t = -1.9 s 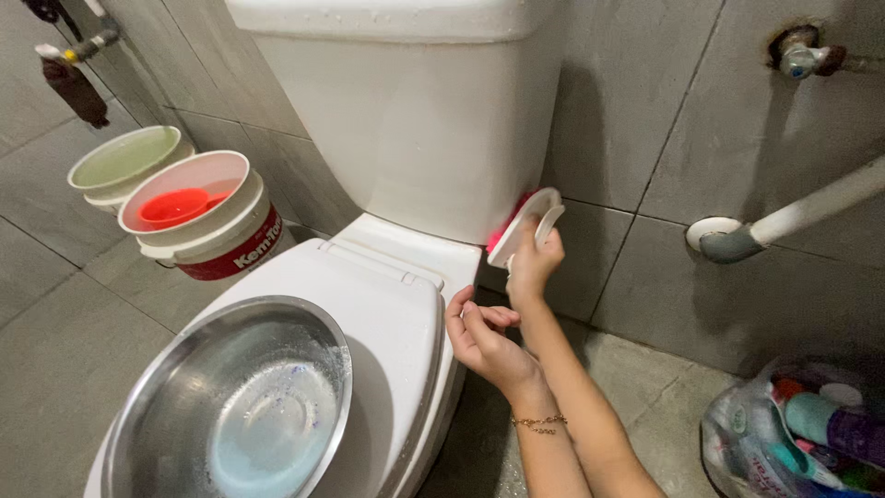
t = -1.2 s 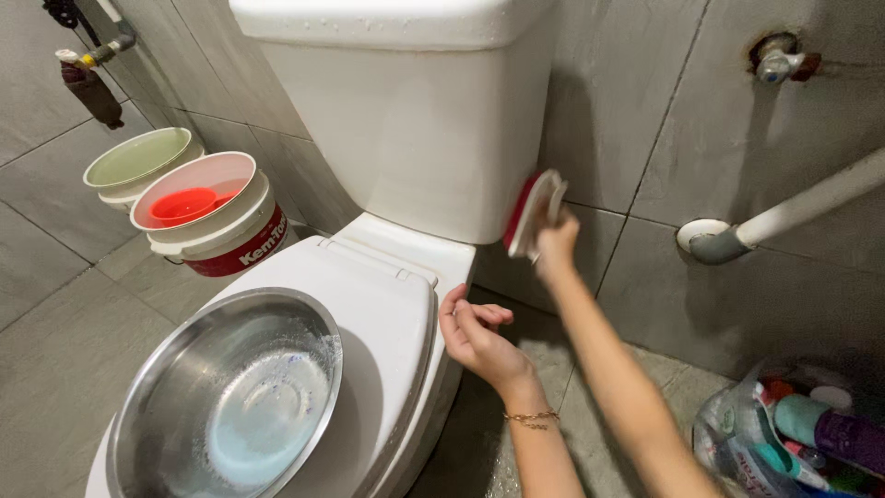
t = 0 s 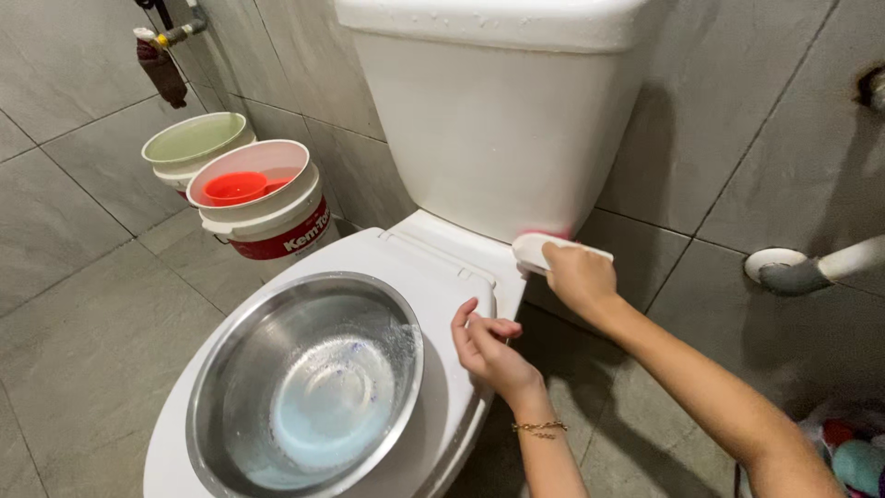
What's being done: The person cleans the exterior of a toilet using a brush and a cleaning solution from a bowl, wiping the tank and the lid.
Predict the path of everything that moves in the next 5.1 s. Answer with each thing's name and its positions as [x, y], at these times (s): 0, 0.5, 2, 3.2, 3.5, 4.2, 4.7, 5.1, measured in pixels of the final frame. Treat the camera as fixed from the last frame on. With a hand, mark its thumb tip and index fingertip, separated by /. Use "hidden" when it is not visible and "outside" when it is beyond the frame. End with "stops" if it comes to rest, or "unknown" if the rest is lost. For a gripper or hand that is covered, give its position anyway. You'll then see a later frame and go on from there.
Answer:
white scrub brush with pink bristles: [556, 250] [539, 215] [624, 87] [560, 248] [525, 176] [539, 225] [513, 244] [314, 297]
stainless steel bowl: [306, 387] [306, 387] [306, 387] [306, 387] [306, 387] [306, 387] [306, 387] [329, 357]
left hand: [471, 318]/[476, 299] [477, 311]/[485, 291] [503, 300]/[510, 281] [564, 299]/[574, 284] [519, 293]/[527, 277] [466, 315]/[475, 293] [389, 421]/[391, 397] [233, 394]/[230, 383]
right hand: [546, 263]/[549, 256] [529, 233]/[535, 233] [620, 103]/[621, 120] [562, 243]/[558, 255] [513, 193]/[520, 186] [519, 246]/[526, 244] [507, 235]/[517, 233] [314, 297]/[312, 273]

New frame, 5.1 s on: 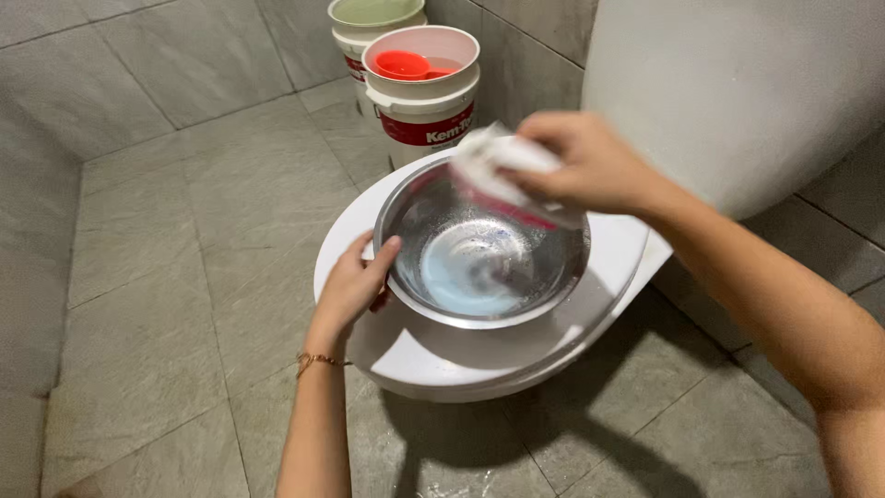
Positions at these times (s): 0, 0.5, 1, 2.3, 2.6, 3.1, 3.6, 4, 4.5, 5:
white scrub brush with pink bristles: [509, 180] [454, 133] outside outside outside outside outside outside outside outside
stainless steel bowl: [481, 246] [460, 134] outside outside outside outside outside outside outside outside
left hand: [393, 247]/[383, 240] [373, 157]/[385, 175] outside outside outside outside outside outside outside outside
right hand: [513, 178]/[512, 157] [451, 121]/[452, 122] outside outside outside outside outside outside outside outside

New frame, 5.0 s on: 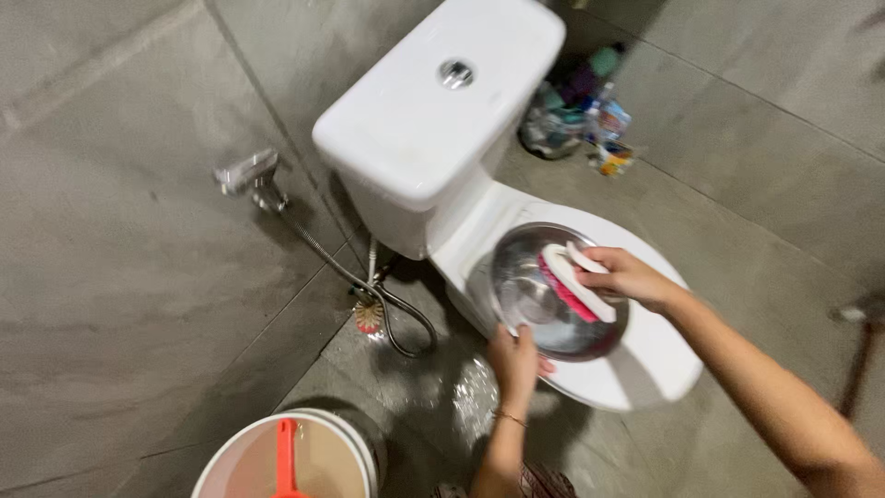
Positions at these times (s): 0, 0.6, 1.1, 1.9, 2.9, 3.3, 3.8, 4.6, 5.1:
white scrub brush with pink bristles: [575, 282] [516, 285] [419, 250] [443, 259] [441, 262] [427, 289] [425, 288] [456, 264] [444, 255]
stainless steel bowl: [557, 292] [530, 332] stops
left hand: [523, 325]/[526, 333] [492, 337]/[499, 325] [460, 340]/[465, 322] [473, 343]/[479, 332] unknown
right hand: [580, 277]/[573, 275] [513, 289]/[519, 280] [416, 264]/[412, 258] [447, 271]/[439, 269] [449, 269]/[436, 269] [428, 294]/[417, 293] [421, 290]/[413, 282] [453, 269]/[465, 261] [440, 261]/[452, 258]

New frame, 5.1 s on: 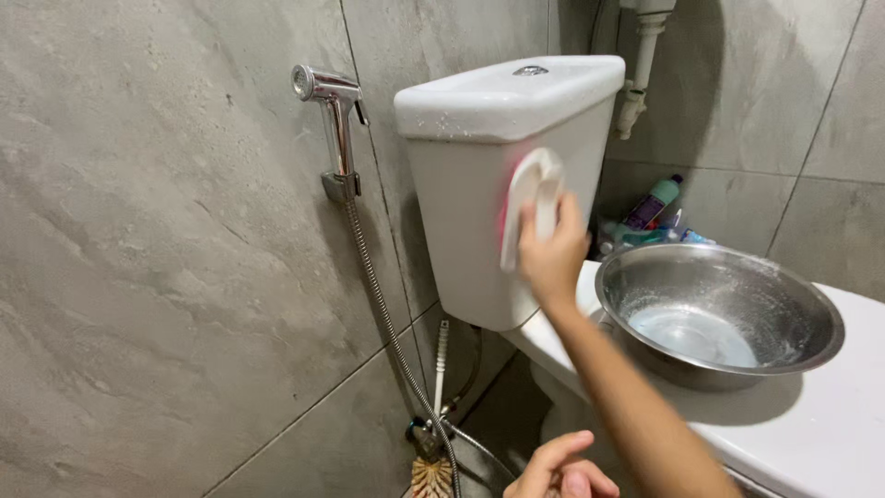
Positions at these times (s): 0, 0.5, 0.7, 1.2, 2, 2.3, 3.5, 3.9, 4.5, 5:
white scrub brush with pink bristles: [528, 205] [572, 206] [505, 194] [458, 154] [489, 236] [504, 201] [492, 145] [492, 145] [537, 147] [540, 140]
left hand: [573, 461]/[577, 432] [566, 448]/[573, 421] [560, 449]/[567, 421] [541, 450]/[542, 418] [480, 306]/[486, 287] [493, 215]/[488, 247] [547, 163]/[519, 163] [553, 158]/[530, 159] [584, 152]/[574, 154] [585, 147]/[578, 148]
right hand: [525, 213]/[540, 213] [562, 208]/[575, 208] [508, 216]/[493, 196] [441, 184]/[443, 178] [497, 251]/[507, 223] [511, 286]/[531, 214] [533, 347]/[540, 307] [559, 335]/[562, 296] [648, 317]/[633, 280] [623, 325]/[608, 291]

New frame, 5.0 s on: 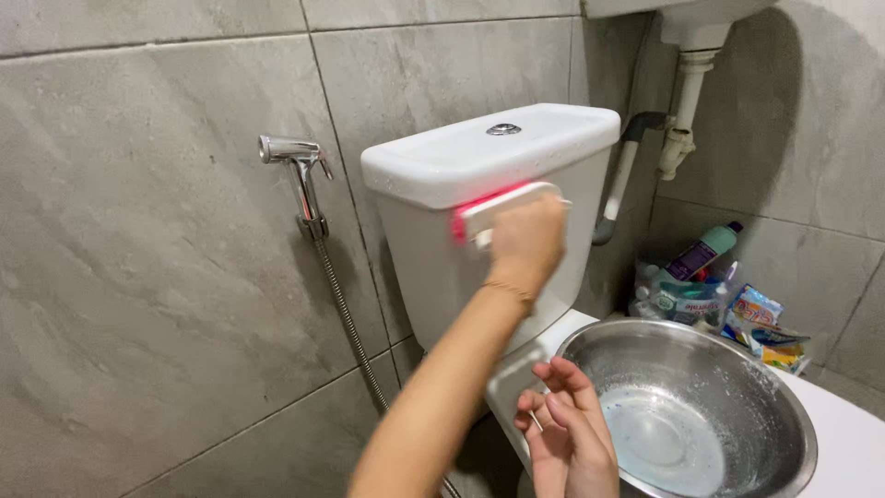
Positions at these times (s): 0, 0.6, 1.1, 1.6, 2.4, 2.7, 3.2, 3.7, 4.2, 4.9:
white scrub brush with pink bristles: [505, 210] [409, 245] [415, 238] [411, 245] [443, 238] [378, 232] [420, 236] [410, 256] [419, 240] [435, 232]
left hand: [550, 217]/[544, 217] [396, 233]/[405, 246] [407, 225]/[404, 254] [394, 222]/[405, 246] [429, 224]/[433, 237] [367, 206]/[378, 227] [409, 219]/[403, 251] [396, 232]/[398, 253] [439, 247]/[421, 246] [472, 244]/[455, 256]
right hand: [558, 403]/[557, 364] [566, 393]/[561, 359] [546, 404]/[542, 362] [553, 407]/[550, 365] [554, 404]/[555, 361] [576, 408]/[578, 361] [569, 403]/[574, 359] [583, 413]/[588, 364] [578, 418]/[583, 368] [581, 424]/[587, 371]

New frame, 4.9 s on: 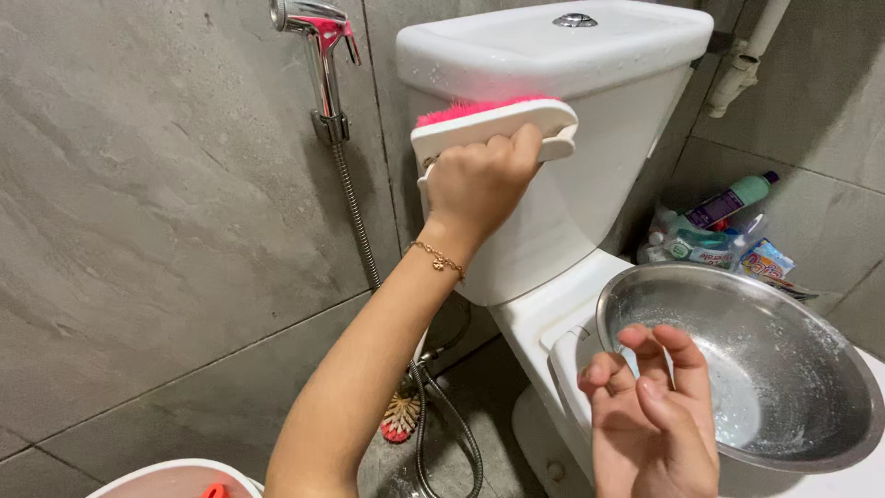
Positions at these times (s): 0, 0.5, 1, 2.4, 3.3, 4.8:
white scrub brush with pink bristles: [491, 129] [484, 240] [494, 260] [524, 256] [543, 246] [508, 284]
left hand: [536, 152]/[511, 164] [518, 245]/[503, 253] [519, 287]/[514, 290] [563, 265]/[553, 268] [580, 257]/[580, 232] [538, 300]/[546, 287]
right hand: [653, 389]/[667, 328] [708, 399]/[720, 344] [779, 422]/[787, 360] [845, 431]/[872, 378] outside outside

